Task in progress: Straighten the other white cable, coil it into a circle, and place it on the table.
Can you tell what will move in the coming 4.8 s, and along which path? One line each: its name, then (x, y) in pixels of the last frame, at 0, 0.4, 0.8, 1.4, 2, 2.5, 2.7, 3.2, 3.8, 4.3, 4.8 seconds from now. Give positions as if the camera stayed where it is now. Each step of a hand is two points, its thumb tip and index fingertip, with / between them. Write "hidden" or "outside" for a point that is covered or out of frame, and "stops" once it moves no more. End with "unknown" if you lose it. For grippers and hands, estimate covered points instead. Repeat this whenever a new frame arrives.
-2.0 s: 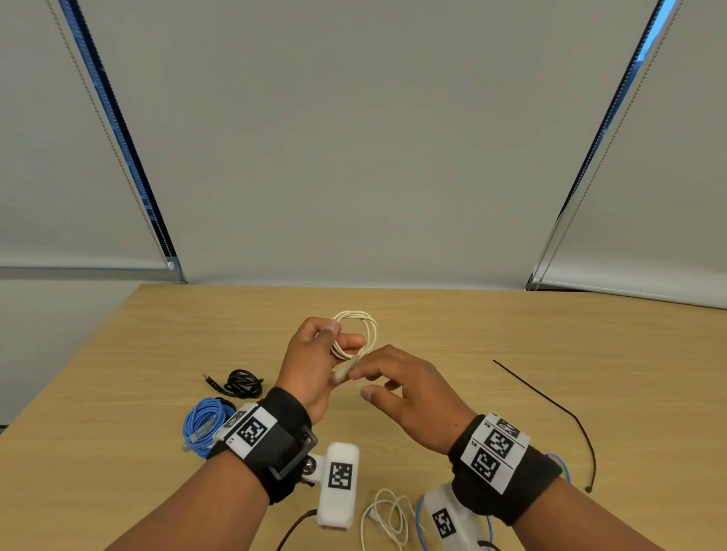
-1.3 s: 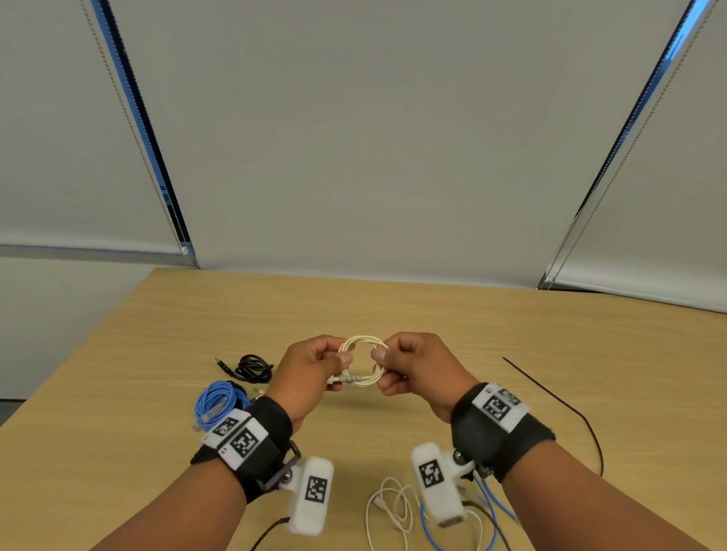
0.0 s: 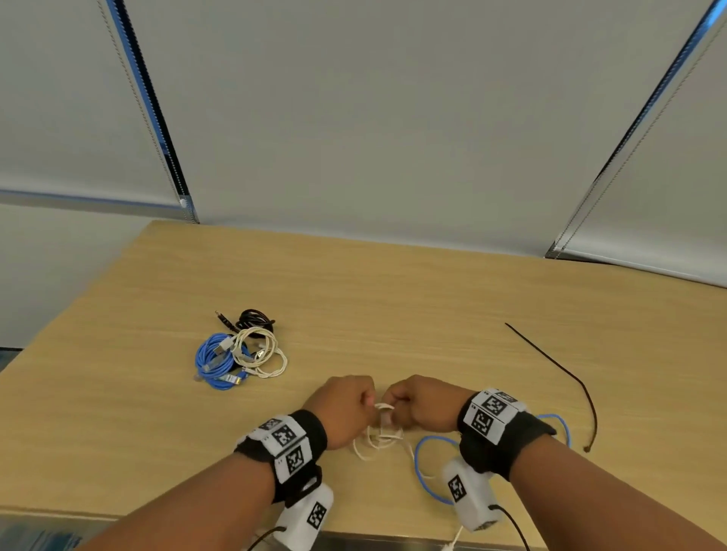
white cable: (383, 432) (420, 307) (406, 334) (432, 278) (397, 324) (419, 289) (406, 260) (368, 281) (414, 263) (387, 254) (410, 289)
left hand: (372, 411)/(370, 414) (326, 319)/(326, 323) (352, 293)/(353, 299) (366, 269)/(376, 290) (353, 247)/(373, 249) (391, 277)/(395, 304) (379, 248)/(381, 276) (345, 227)/(361, 232) (383, 289)/(386, 311) (372, 248)/(381, 263) (389, 288)/(401, 305)
right hand: (393, 414)/(392, 420) (456, 297)/(446, 304) (432, 281)/(424, 262) (420, 262)/(412, 271) (377, 314)/(370, 329) (428, 244)/(418, 262) (424, 261)/(417, 277) (373, 310)/(368, 329) (437, 242)/(431, 256) (396, 295)/(383, 306) (407, 289)/(411, 298)

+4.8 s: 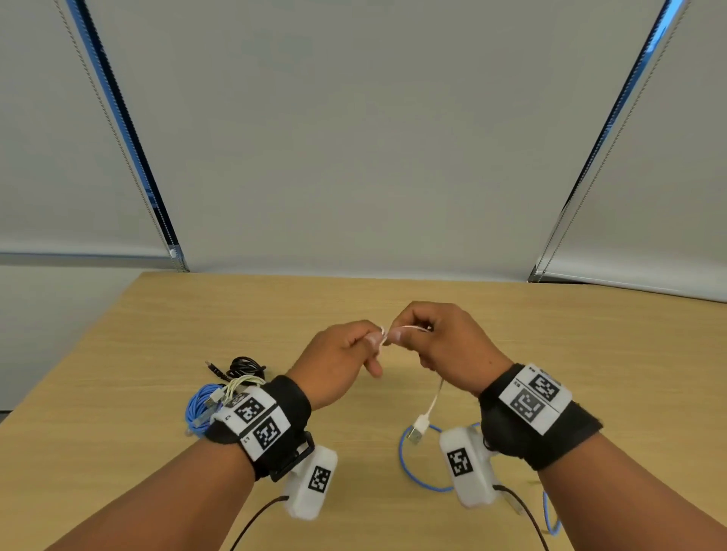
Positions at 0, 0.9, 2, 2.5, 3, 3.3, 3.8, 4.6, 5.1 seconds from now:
white cable: (390, 335) (359, 337) (349, 346) (357, 341) (365, 334) (369, 332) (367, 334) (376, 360) (371, 352)
left hand: (374, 330)/(387, 346) (346, 318)/(363, 323) (329, 330)/(343, 343) (338, 326)/(351, 333) (354, 321)/(364, 325) (357, 319)/(362, 332) (355, 316)/(359, 338) (384, 350)/(379, 358) (375, 338)/(373, 326)
right hand: (391, 331)/(394, 339) (409, 315)/(402, 322) (390, 370)/(390, 372) (374, 354)/(381, 351) (360, 346)/(371, 350) (363, 340)/(373, 345) (364, 354)/(362, 349) (383, 336)/(381, 342) (380, 325)/(366, 343)

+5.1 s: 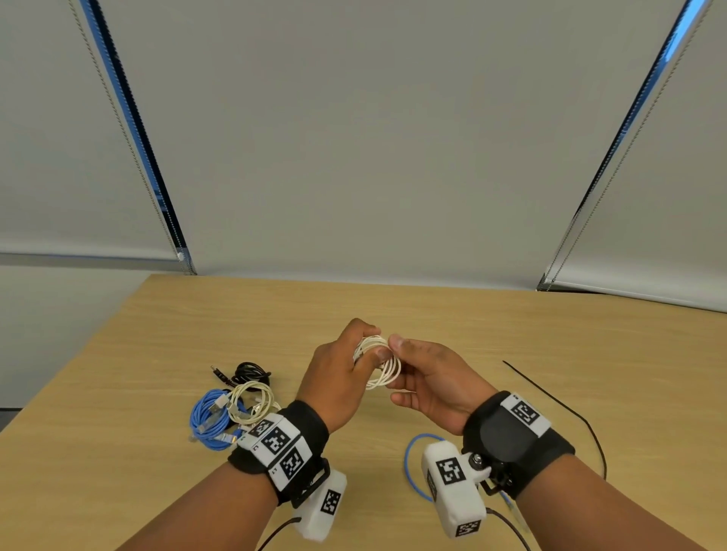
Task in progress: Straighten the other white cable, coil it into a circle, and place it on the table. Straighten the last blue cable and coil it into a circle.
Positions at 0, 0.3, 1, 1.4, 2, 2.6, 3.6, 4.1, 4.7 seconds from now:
white cable: (378, 362) (368, 359) (366, 380) (387, 391) (310, 402) (253, 402) stops
blue network cable: (419, 462) (419, 462) (419, 462) (419, 462) (419, 462) (478, 460) (403, 353) (397, 393) (416, 401)
left hand: (383, 348)/(381, 335) (367, 343)/(369, 338) (370, 347)/(373, 354) (372, 376)/(379, 366) (303, 374)/(310, 371) (267, 371)/(265, 356) (328, 332)/(335, 351) (355, 313)/(356, 320) (395, 349)/(400, 377)
right hand: (389, 335)/(373, 353) (374, 361)/(370, 360) (369, 367)/(373, 354) (390, 348)/(384, 359) (389, 389)/(383, 396) (415, 496)/(421, 483) (429, 345)/(435, 359) (390, 382)/(383, 395) (406, 332)/(409, 340)

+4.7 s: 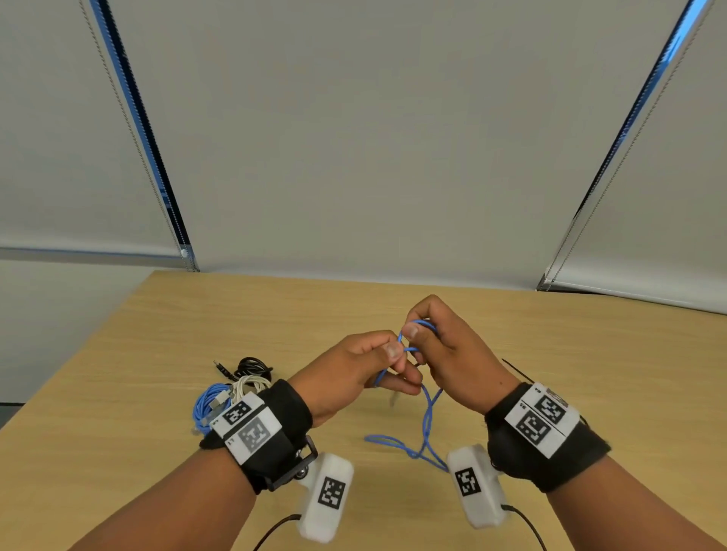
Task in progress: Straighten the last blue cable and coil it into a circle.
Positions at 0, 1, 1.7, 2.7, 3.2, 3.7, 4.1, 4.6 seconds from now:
blue network cable: (416, 381) (418, 377) (376, 326) (375, 324) (371, 329) (413, 337) (379, 313) (374, 322)
left hand: (396, 344)/(400, 370) (391, 333)/(390, 356) (240, 285)/(249, 302) (367, 305)/(368, 329) (367, 309)/(369, 325) (396, 313)/(396, 345) (356, 281)/(365, 310) (367, 299)/(365, 320)
right hand: (406, 327)/(409, 335) (399, 348)/(409, 361) (518, 370)/(500, 372) (424, 304)/(427, 315) (384, 376)/(381, 384) (411, 306)/(409, 315) (408, 319)/(399, 330) (375, 379)/(377, 389)

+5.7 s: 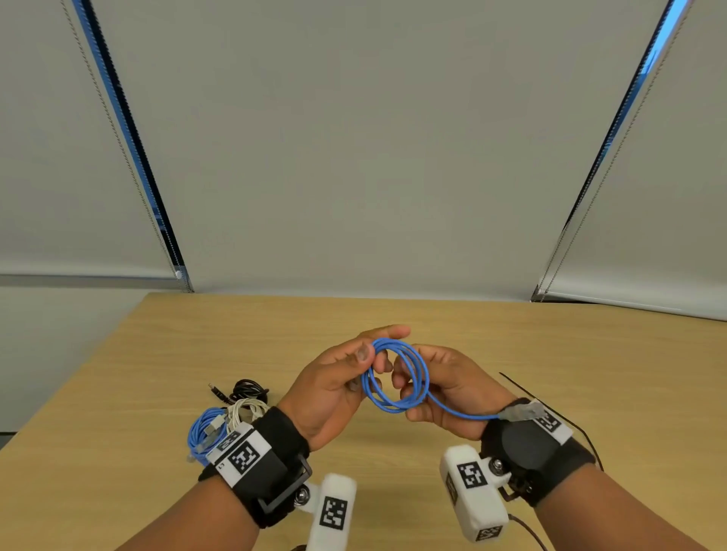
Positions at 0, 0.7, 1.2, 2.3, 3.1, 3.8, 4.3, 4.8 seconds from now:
blue network cable: (395, 376) (374, 357) (352, 365) (374, 353) (382, 345) (356, 373) (351, 387) (244, 457)
left hand: (371, 346)/(390, 364) (355, 344)/(373, 350) (331, 351)/(342, 368) (353, 342)/(366, 354) (372, 351)/(377, 353) (347, 357)/(353, 365) (343, 369)/(349, 379) (227, 442)/(231, 464)
right hand: (397, 364)/(390, 370) (382, 371)/(368, 356) (397, 363)/(405, 384) (420, 352)/(419, 348) (376, 359)/(365, 381) (393, 364)/(386, 350) (373, 379)/(361, 386) (310, 412)/(302, 417)

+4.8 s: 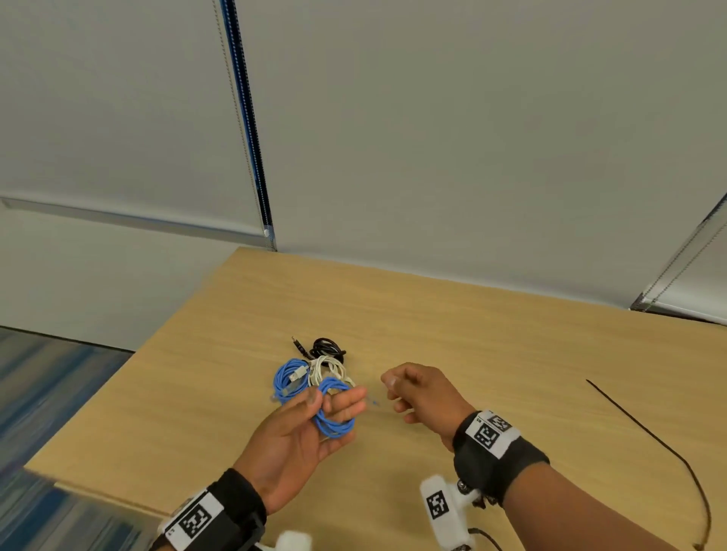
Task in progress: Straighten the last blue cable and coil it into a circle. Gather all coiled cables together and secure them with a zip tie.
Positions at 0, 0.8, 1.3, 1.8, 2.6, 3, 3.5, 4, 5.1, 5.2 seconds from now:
white cable: (329, 374) (304, 386) (336, 417) (341, 410) (307, 381) (305, 381) (317, 387) (284, 378) (310, 407) (310, 407)
white cable: (326, 369) (302, 382) (322, 397) (310, 417) (235, 415) (269, 386) (300, 377) (278, 381) (259, 407) (257, 408)
blue network cable: (334, 408) (270, 405) (316, 415) (275, 420) (207, 415) (250, 389) (279, 377) (272, 401) (239, 418) (237, 421)
blue coiled cable: (292, 381) (292, 381) (292, 381) (292, 381) (286, 387) (279, 382) (295, 387) hidden (291, 396) (294, 396)
black coiled cable: (325, 349) (325, 349) (325, 349) (325, 349) (325, 349) (325, 349) (325, 349) (325, 349) (290, 377) (294, 378)
left hand: (320, 391)/(322, 412) (268, 384)/(282, 391) (321, 394)/(328, 396) (311, 422)/(299, 409) (227, 408)/(231, 402) (263, 382)/(275, 373) (301, 377)/(311, 368) (296, 408)/(304, 395) (256, 419)/(263, 402) (255, 422)/(260, 405)
right hand: (390, 380)/(382, 383) (308, 384)/(308, 390) (328, 406)/(319, 401) (343, 419)/(360, 409) (302, 367)/(306, 371) (299, 367)/(289, 362) (310, 374)/(294, 351) (274, 377)/(262, 371) (303, 371)/(299, 369) (313, 357)/(317, 350)

